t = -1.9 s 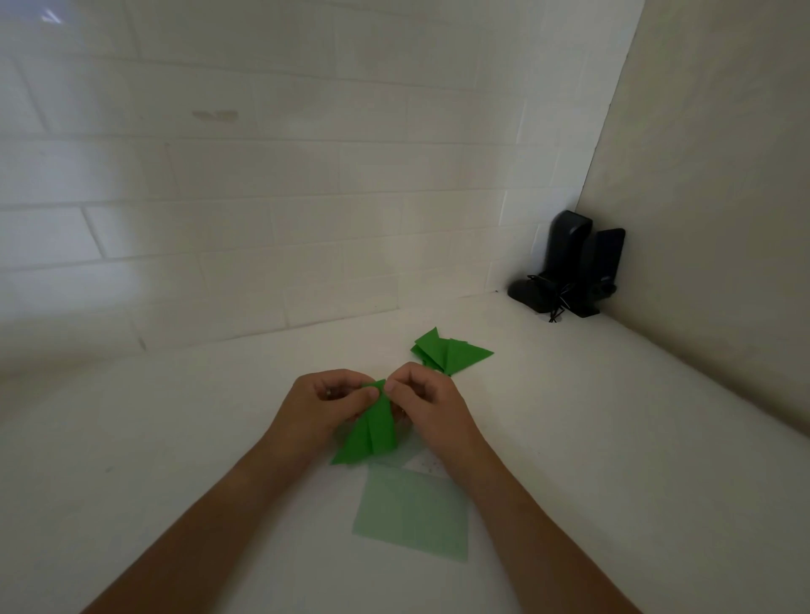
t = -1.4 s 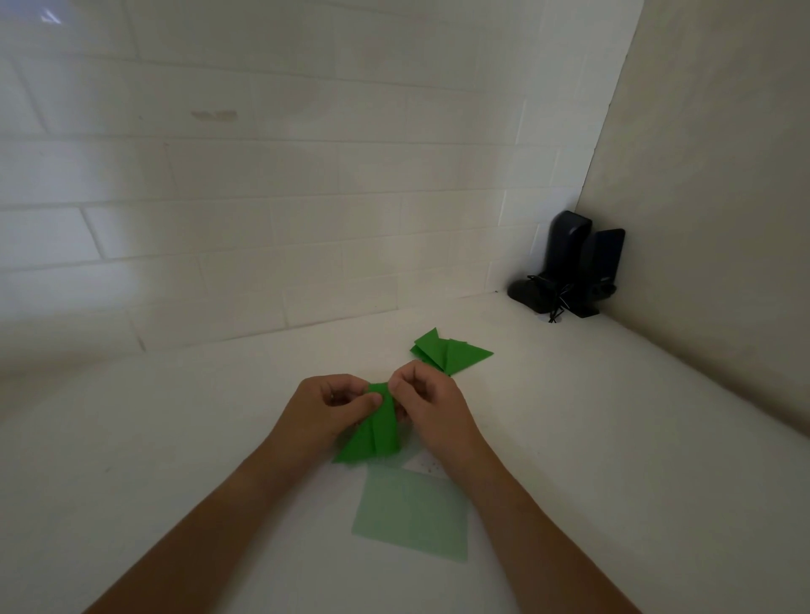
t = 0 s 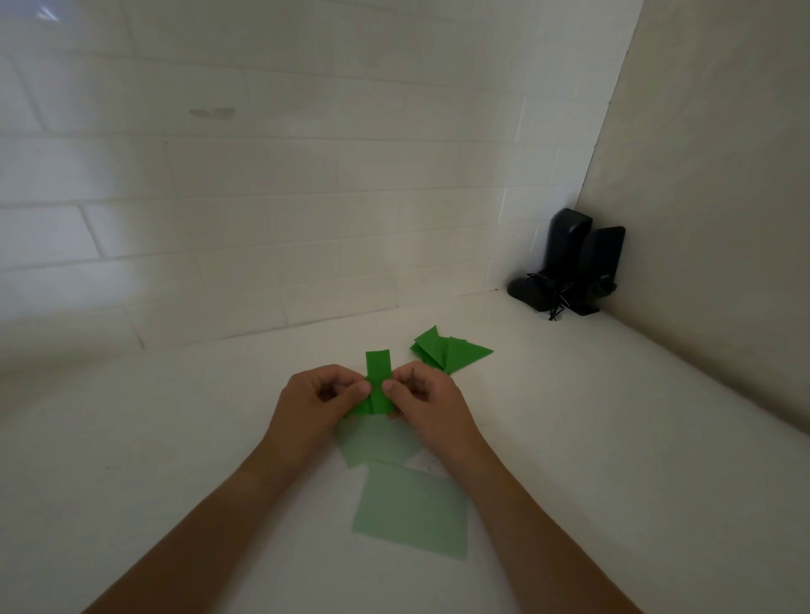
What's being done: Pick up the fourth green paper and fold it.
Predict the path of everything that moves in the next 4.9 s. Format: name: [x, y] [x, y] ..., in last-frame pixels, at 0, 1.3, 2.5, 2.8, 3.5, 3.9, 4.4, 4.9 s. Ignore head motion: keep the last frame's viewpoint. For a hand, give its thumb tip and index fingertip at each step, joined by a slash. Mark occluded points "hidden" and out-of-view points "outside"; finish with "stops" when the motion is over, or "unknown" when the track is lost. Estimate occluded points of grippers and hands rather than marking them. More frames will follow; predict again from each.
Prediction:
dark green origami paper: [377, 386] [359, 394] [381, 415] [392, 409] [389, 410] [389, 414] [389, 415] [397, 423]
left hand: [365, 388]/[367, 392] [365, 374]/[356, 399] [362, 379]/[368, 379] [367, 387]/[365, 367] [367, 383]/[370, 381] [370, 385]/[369, 388] [365, 383]/[371, 387] [369, 388]/[372, 393]
right hand: [386, 383]/[387, 389] [375, 395]/[374, 410] [380, 384]/[379, 396] stops

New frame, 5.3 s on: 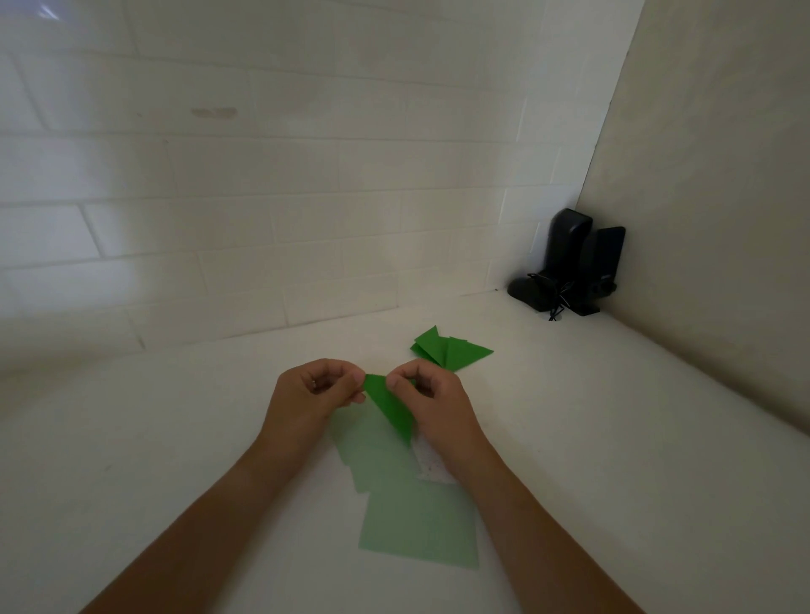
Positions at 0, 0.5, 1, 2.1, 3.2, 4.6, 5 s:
dark green origami paper: [392, 403] [390, 399] [394, 400] [374, 375] [375, 374] [367, 403] [366, 414]
left hand: [357, 377]/[361, 379] [363, 382]/[366, 383] [369, 395]/[371, 391] [366, 391]/[369, 382] [350, 369]/[348, 373] [358, 371]/[364, 373] [359, 382]/[354, 374]
right hand: [390, 378]/[386, 384] [393, 374]/[388, 381] [398, 373]/[395, 380] [399, 381]/[394, 379] [384, 397]/[378, 379] [375, 386]/[372, 373] [382, 387]/[375, 394]

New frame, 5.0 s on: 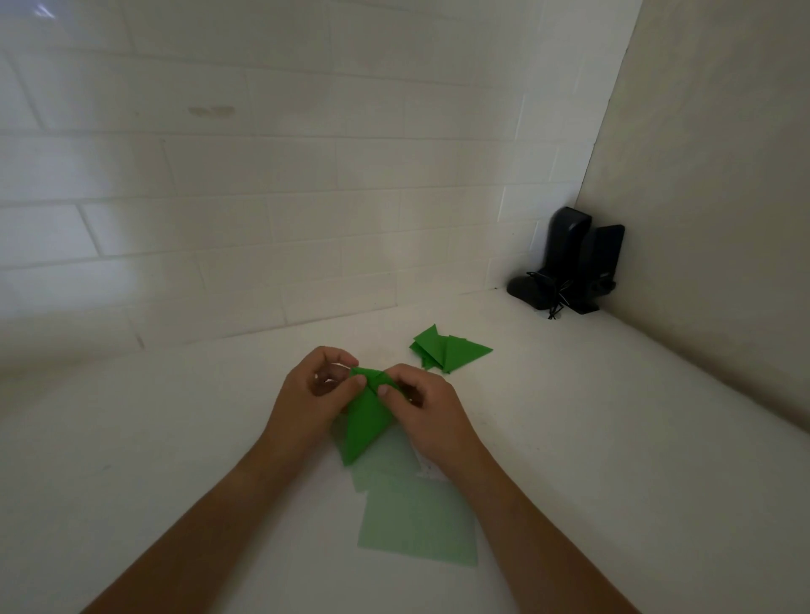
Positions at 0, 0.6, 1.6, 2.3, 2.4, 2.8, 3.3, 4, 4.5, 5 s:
dark green origami paper: [366, 413] [375, 415] [379, 405] [370, 417] [370, 417] [377, 425] [374, 418] [382, 412] [382, 410] [387, 406]
left hand: [358, 381]/[353, 374] [355, 381]/[362, 367] [393, 436]/[373, 377] [359, 388]/[362, 363] [349, 391]/[362, 364] [360, 391]/[366, 389] [345, 383]/[359, 387] [349, 396]/[363, 388] [351, 383]/[357, 382] [341, 407]/[373, 389]
right hand: [381, 386]/[374, 393] [390, 383]/[378, 387] [393, 379]/[395, 381] [390, 384]/[386, 385] [392, 383]/[387, 382] [385, 387]/[386, 382] [391, 395]/[364, 390] [390, 383]/[382, 380] [394, 377]/[379, 384] [396, 375]/[390, 374]

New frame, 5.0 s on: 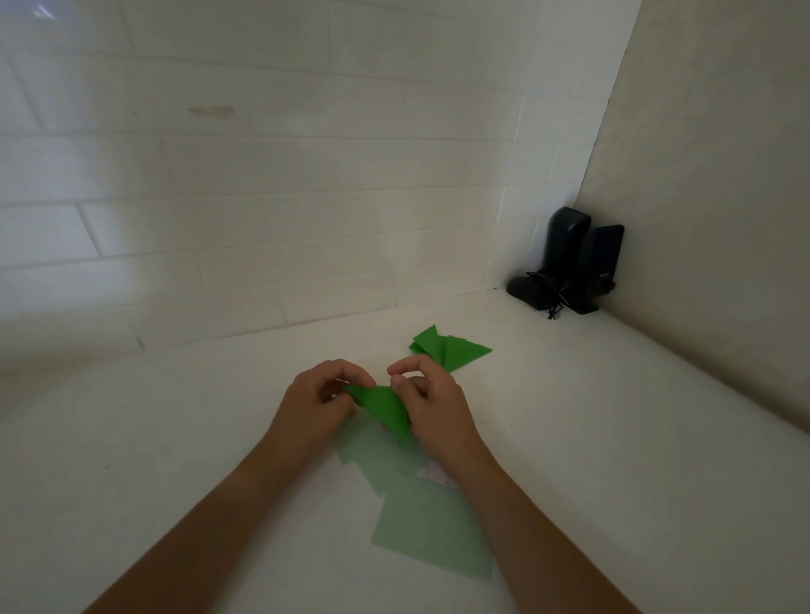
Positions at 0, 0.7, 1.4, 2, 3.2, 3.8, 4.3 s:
dark green origami paper: [386, 406] [380, 385] [376, 405] [380, 423] [370, 403] [367, 401] [362, 399]
left hand: [340, 407]/[372, 389] [349, 383]/[359, 387] [364, 382]/[365, 389] [370, 389]/[367, 401] [362, 379]/[365, 387] [370, 384]/[372, 387] [370, 385]/[375, 387]
right hand: [396, 375]/[390, 374] [386, 375]/[383, 386] [381, 387]/[378, 390] [374, 390]/[376, 400] [381, 384]/[381, 392] [382, 383]/[378, 389] [388, 382]/[383, 390]

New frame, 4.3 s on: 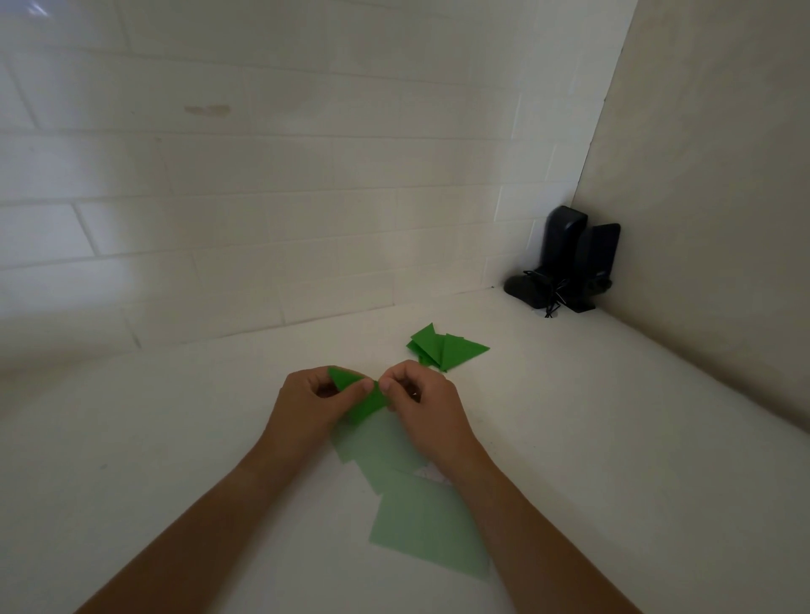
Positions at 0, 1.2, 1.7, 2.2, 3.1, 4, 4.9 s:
dark green origami paper: [359, 398] [355, 390] [344, 385] [350, 394] [353, 391] [360, 368] [400, 353]
left hand: [368, 384]/[373, 385] [347, 366]/[353, 374] [367, 384]/[367, 389] [368, 385]/[370, 391] [348, 362]/[369, 373] [362, 381]/[358, 396] [342, 375]/[347, 364]
right hand: [386, 380]/[381, 388] [384, 386]/[376, 392] [381, 379]/[378, 386] [380, 385]/[379, 394] [395, 378]/[389, 387] [389, 377]/[391, 389] [422, 369]/[424, 396]

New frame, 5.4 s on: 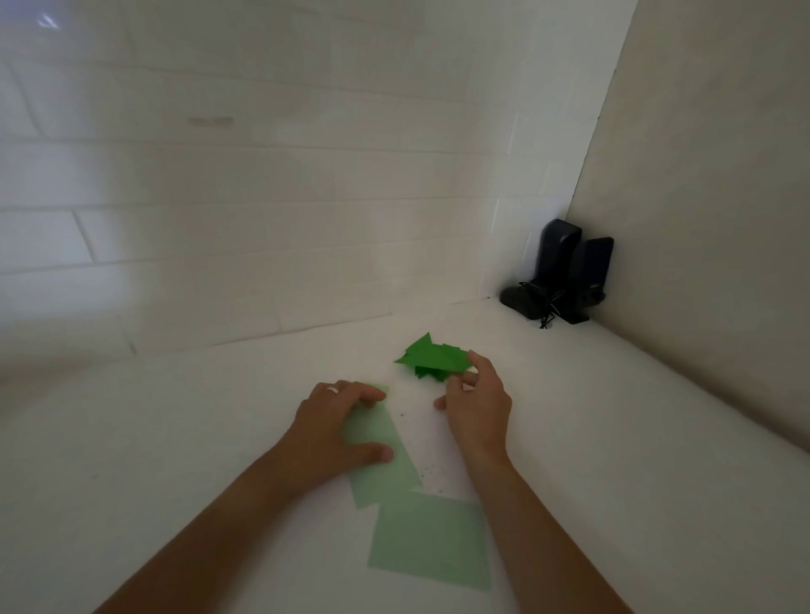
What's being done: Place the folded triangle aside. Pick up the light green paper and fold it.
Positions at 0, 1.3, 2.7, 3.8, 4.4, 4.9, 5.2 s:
long light green paper sheet: [377, 448] [370, 439] [373, 419] [380, 413] [358, 420] [369, 431] [356, 417]
left hand: [392, 458]/[386, 401] [357, 396]/[356, 380] [337, 412]/[368, 385] [351, 383]/[338, 418] [366, 390]/[362, 377] [380, 413]/[365, 380] [363, 396]/[365, 378]
right hand: [462, 381]/[469, 351] [383, 400]/[389, 406] [400, 383]/[399, 384] [385, 391]/[386, 372] [374, 409]/[357, 380] [376, 397]/[381, 414] [381, 390]/[385, 408]

